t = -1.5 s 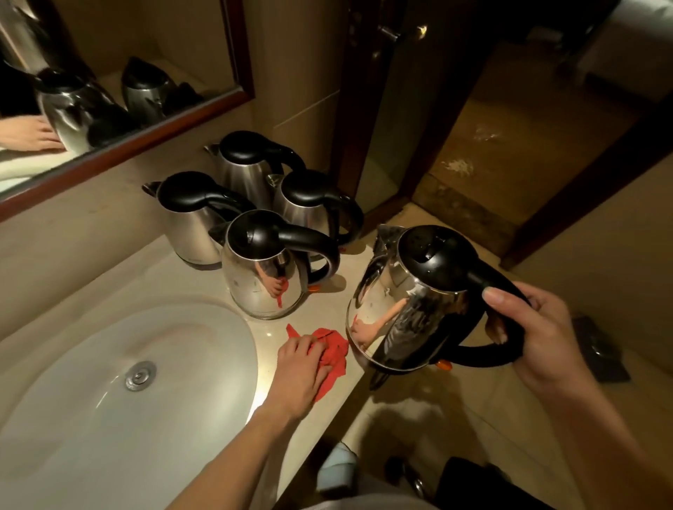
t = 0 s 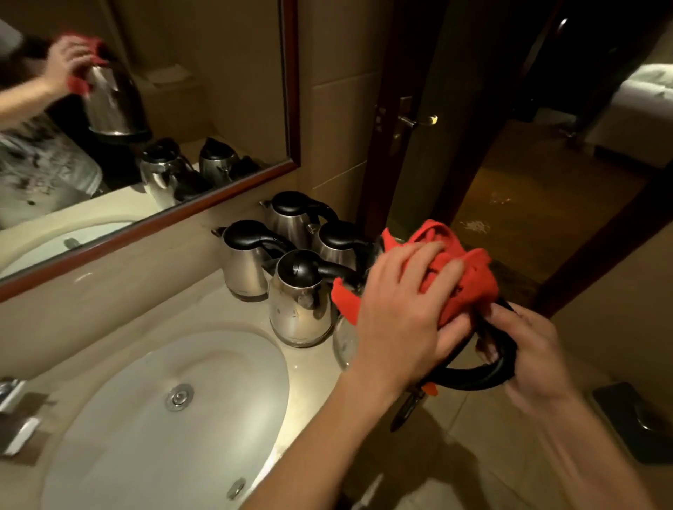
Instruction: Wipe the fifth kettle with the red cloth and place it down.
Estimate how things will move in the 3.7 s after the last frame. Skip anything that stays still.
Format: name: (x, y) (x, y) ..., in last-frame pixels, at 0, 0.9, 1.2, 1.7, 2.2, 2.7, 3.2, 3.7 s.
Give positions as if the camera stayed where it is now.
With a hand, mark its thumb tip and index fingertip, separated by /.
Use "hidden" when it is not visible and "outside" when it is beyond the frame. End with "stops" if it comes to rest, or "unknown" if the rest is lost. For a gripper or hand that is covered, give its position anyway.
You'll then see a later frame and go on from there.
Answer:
steel kettle with black lid and handle: (436, 331) (415, 332) (397, 339) (381, 322) (383, 319) (410, 311) (436, 299) (418, 287)
red cloth: (447, 271) (347, 324) (331, 365) (323, 348) (313, 369) (319, 368) stops
left hand: (468, 304)/(453, 258) (339, 303)/(356, 298) (329, 336)/(337, 325) (335, 313)/(330, 310) (314, 346)/(325, 356) (386, 344)/(350, 298) (443, 346)/(397, 272) (422, 322)/(378, 261)
right hand: (493, 319)/(481, 326) (485, 322)/(483, 327) (457, 327)/(471, 340) (432, 315)/(448, 326) (430, 313)/(442, 322) (457, 312)/(469, 322) (479, 301)/(493, 315) (447, 292)/(457, 308)

